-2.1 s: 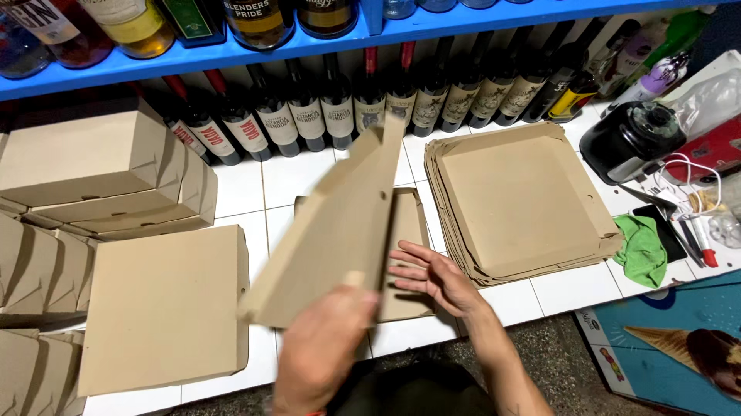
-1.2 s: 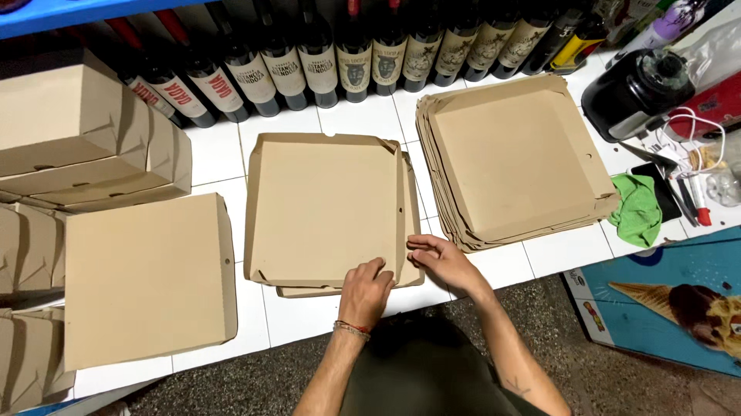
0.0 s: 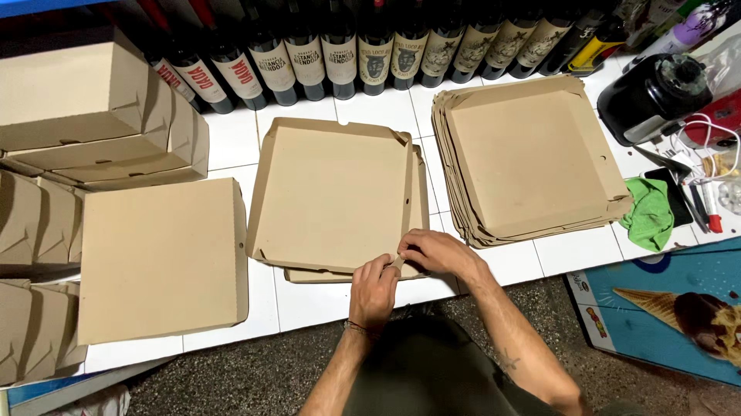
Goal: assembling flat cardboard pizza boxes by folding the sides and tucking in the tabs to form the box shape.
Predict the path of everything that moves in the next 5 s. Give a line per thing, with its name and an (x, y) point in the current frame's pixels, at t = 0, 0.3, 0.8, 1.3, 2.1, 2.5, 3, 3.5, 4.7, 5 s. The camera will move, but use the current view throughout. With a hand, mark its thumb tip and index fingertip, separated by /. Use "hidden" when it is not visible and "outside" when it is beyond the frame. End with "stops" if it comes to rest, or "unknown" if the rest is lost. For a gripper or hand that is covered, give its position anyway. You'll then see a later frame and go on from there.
open cardboard pizza box tray: (331, 196) (331, 200) (351, 188) (355, 186) (352, 200) (356, 203) (380, 211) (363, 202) (339, 212) (341, 201)
left hand: (399, 273)/(396, 278) (411, 275)/(399, 270) (400, 286)/(401, 281) (300, 279)/(303, 267) (307, 280)/(308, 278) (310, 284)/(306, 281) (309, 248)/(303, 244) (322, 263)/(314, 240) (337, 272)/(332, 264) (332, 266)/(327, 263)
right hand: (403, 254)/(406, 255) (402, 255)/(408, 258) (430, 228)/(432, 232) (329, 279)/(328, 263) (324, 272)/(326, 277) (322, 280)/(329, 283) (339, 296)/(335, 297) (421, 294)/(404, 293) (408, 199)/(398, 185) (418, 268)/(402, 270)

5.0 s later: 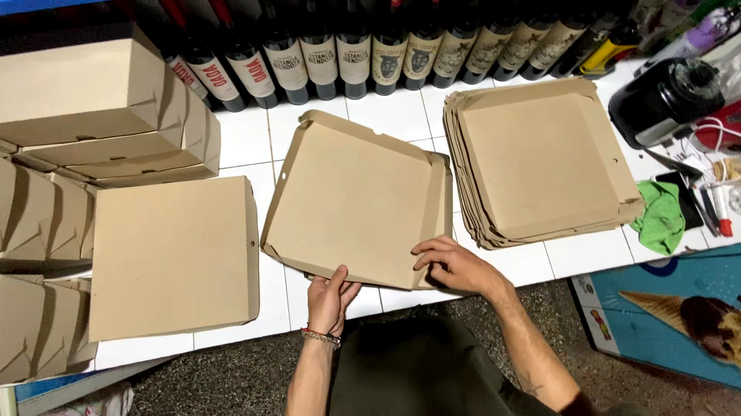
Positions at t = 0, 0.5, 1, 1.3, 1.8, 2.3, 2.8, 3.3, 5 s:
open cardboard pizza box tray: (355, 200) (350, 192) (355, 197) (351, 196) (347, 197) (373, 192) (370, 191) (359, 195) hidden
left hand: (346, 265)/(339, 262) (349, 266)/(300, 247) (404, 284)/(412, 268) (399, 287)/(401, 284) (413, 292)/(409, 289) (293, 282)/(299, 265) (319, 280)/(326, 268) (321, 284)/(318, 282) unknown
right hand: (432, 268)/(417, 269) (417, 270)/(409, 274) (414, 263)/(411, 269) (407, 266)/(405, 269) (408, 261)/(410, 265) (445, 233)/(449, 229) (340, 276)/(343, 273) (330, 277)/(334, 276) (476, 251)/(458, 263)

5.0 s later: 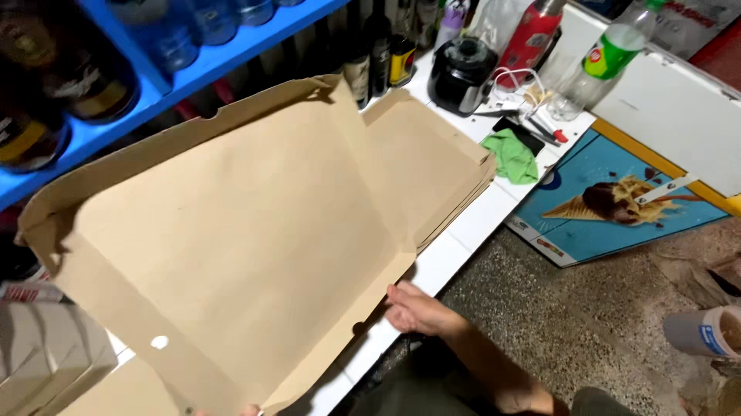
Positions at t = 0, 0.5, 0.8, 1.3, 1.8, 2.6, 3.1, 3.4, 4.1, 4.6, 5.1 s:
open cardboard pizza box tray: hidden (378, 130) (399, 152) (412, 157) (416, 157) (408, 167) stops
open cardboard pizza box tray: (298, 293) (298, 293) (298, 293) (298, 293) (298, 293) (298, 293) (298, 293) (298, 293) (298, 293) (298, 293) (315, 294)
right hand: (393, 281)/(387, 300) (465, 154)/(470, 161) (473, 155)/(473, 152) (489, 157)/(501, 156) (495, 154)/(507, 157) (482, 157)/(487, 163) (385, 137)/(384, 122) (378, 122)/(385, 106) (446, 213)/(452, 161) (452, 208)/(463, 178) (390, 273)/(397, 277)

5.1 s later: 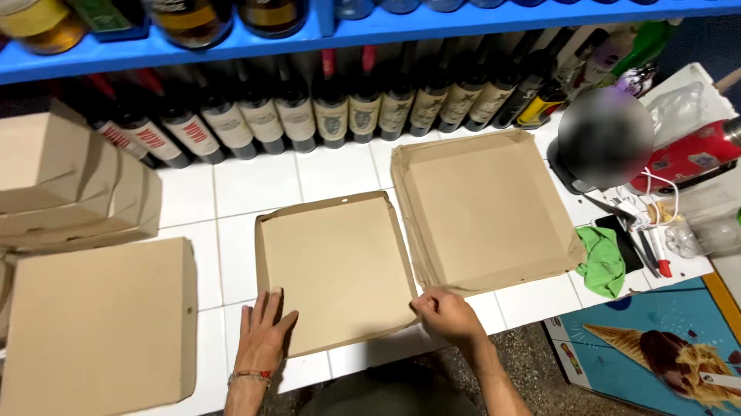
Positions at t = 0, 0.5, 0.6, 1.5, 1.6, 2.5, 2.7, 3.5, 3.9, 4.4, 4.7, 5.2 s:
open cardboard pizza box tray: (336, 272) (311, 278) (306, 274) (317, 260) (317, 260) (305, 256) (308, 259) (302, 262) (300, 258) (298, 249) (300, 257) (305, 265)
left hand: (262, 341)/(295, 310) (243, 362)/(256, 345) (260, 366)/(265, 350) (342, 353)/(335, 353) (342, 352)/(337, 350) (334, 342)/(326, 346) (333, 361)/(335, 351) (236, 360)/(250, 336) (301, 350)/(294, 351) (303, 341)/(298, 340) (278, 341)/(277, 322) (321, 342)/(316, 346)
right hand: (418, 300)/(422, 308) (391, 312)/(389, 323) (380, 307)/(388, 302) (350, 359)/(355, 359) (349, 357)/(354, 352) (360, 358)/(359, 354) (383, 333)/(376, 330) (303, 352)/(296, 352) (313, 363)/(319, 350) (334, 352)/(342, 351) (384, 328)/(376, 323) (327, 345)/(325, 342)

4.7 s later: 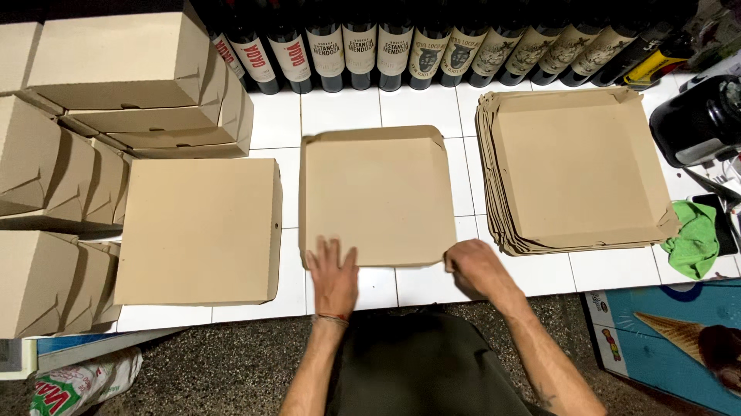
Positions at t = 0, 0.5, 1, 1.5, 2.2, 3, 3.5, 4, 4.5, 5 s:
open cardboard pizza box tray: (376, 196) (382, 204) (385, 195) (380, 193) (375, 215) (376, 198) (371, 197) (387, 197) (382, 207) (383, 203)
left hand: (356, 267)/(356, 251) (401, 272)/(392, 277) (384, 282)/(377, 279) (382, 271)/(373, 272) (417, 309)/(414, 309) (380, 288)/(375, 285) (376, 280)/(373, 284) (336, 275)/(332, 273) (374, 308)/(371, 301) (392, 297)/(380, 293)
right hand: (457, 272)/(448, 266) (402, 278)/(400, 275) (411, 275)/(407, 272) (395, 300)/(402, 297) (398, 287)/(394, 277) (383, 296)/(399, 292) (391, 299)/(400, 297) (462, 263)/(454, 256) (407, 286)/(402, 283) (395, 303)/(404, 301)

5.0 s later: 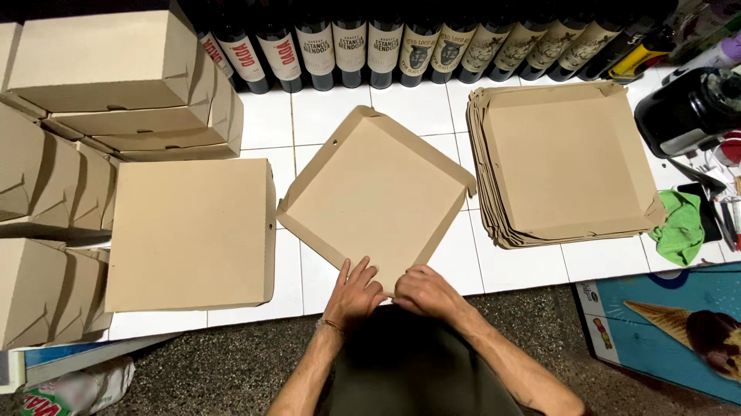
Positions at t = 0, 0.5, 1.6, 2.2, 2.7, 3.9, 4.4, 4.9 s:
open cardboard pizza box tray: (376, 201) (373, 202) (374, 226) (371, 224) (519, 164) (556, 162) (563, 166) (563, 166)
closed flat cardboard pizza box: (191, 235) (191, 235) (191, 235) (191, 235) (191, 235) (191, 235) (191, 235) (224, 241)
left hand: (389, 295)/(376, 292) (360, 278)/(363, 273) (330, 300)/(315, 278) (309, 287)/(308, 273) (438, 221)/(431, 207) (534, 221)/(525, 196) (326, 239)/(312, 229) (295, 281)/(269, 268)
right hand: (392, 301)/(400, 298) (414, 304)/(416, 304) (422, 261)/(451, 225) (456, 234)/(466, 228) (604, 194)/(628, 189) (584, 203)/(607, 187) (476, 214)/(476, 189) (334, 272)/(336, 250)

